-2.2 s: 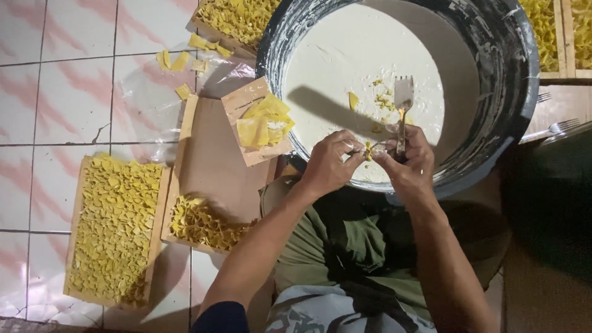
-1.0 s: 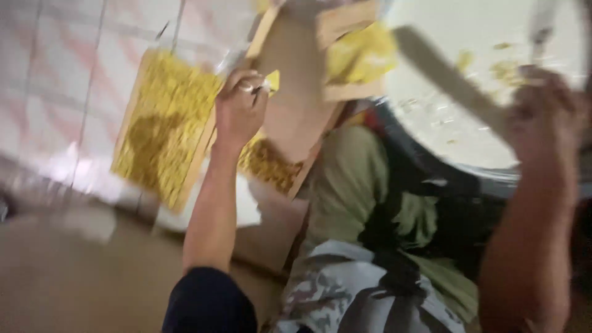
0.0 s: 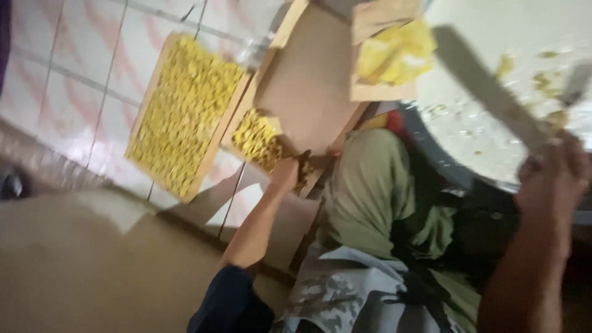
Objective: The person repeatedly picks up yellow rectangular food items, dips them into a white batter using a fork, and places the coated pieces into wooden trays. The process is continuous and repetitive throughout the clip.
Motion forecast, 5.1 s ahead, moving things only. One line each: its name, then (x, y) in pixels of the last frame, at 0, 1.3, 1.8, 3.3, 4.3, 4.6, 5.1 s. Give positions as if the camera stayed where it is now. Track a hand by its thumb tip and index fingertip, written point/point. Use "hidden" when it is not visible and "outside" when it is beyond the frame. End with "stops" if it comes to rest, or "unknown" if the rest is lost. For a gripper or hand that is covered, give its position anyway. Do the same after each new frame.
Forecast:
metal fork: (568, 100) outside outside (494, 120) outside (564, 118) (453, 137)
yellow dough wrapper: hidden hidden hidden (424, 50) (499, 83) (489, 72) (470, 56)
left hand: (294, 164)/(298, 164) (450, 4)/outside (389, 53)/(388, 51) (415, 43)/(418, 47) (490, 59)/(494, 70) (477, 49)/(482, 59) (461, 34)/(455, 42)
right hand: (541, 165)/(543, 135) outside outside (519, 155)/(506, 137) (570, 146)/(573, 138) (572, 144)/(555, 121) (461, 151)/(452, 146)

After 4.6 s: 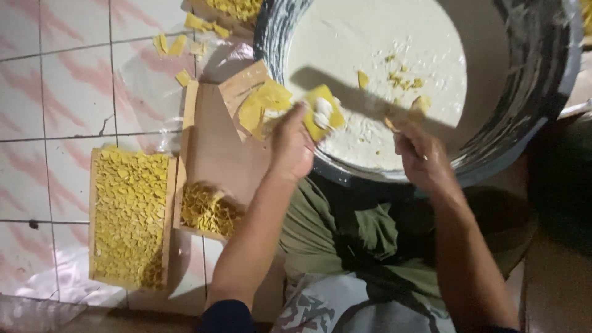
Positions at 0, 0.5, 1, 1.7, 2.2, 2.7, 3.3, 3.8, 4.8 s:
metal fork: (390, 125) (347, 152) (365, 139) (398, 135) (411, 117) (418, 96) (381, 114) (384, 112) (390, 109)
yellow dough wrapper: (321, 112) (301, 106) (307, 114) (351, 122) (377, 140) (373, 146) (266, 175) (207, 191) hidden
left hand: (301, 101)/(312, 104) (283, 96)/(287, 99) (285, 107)/(292, 108) (325, 122)/(335, 125) (361, 151)/(358, 139) (366, 149)/(367, 144) (342, 177)/(362, 157) (203, 194)/(206, 188) (241, 156)/(238, 146)
right hand: (401, 145)/(390, 127) (358, 162)/(351, 159) (389, 161)/(381, 145) (393, 151)/(398, 139) (388, 145)/(393, 132) (379, 146)/(395, 123) (356, 161)/(372, 132) (421, 147)/(415, 141) (384, 151)/(391, 137)

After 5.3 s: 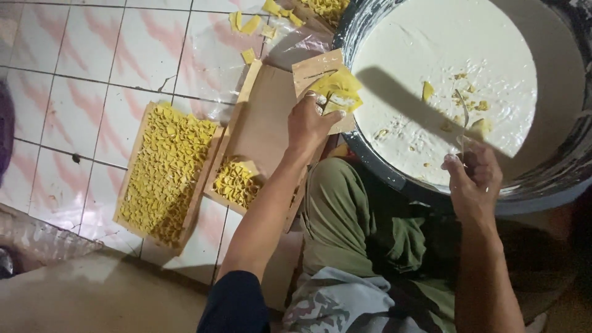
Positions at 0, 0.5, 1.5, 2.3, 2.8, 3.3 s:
metal fork: (464, 125) (465, 126) (459, 127) (459, 128) (468, 121) (432, 89)
yellow dough wrapper: hidden hidden hidden (322, 100) (298, 97) (398, 129)
left hand: (341, 114)/(323, 102) (307, 99)/(300, 91) (311, 100)/(310, 97) (319, 109)/(321, 101) (283, 95)/(287, 97) (392, 111)/(389, 121)
right hand: (449, 157)/(458, 142) (450, 156)/(460, 143) (446, 156)/(453, 145) (446, 156)/(454, 140) (460, 151)/(460, 144) (417, 125)/(428, 100)

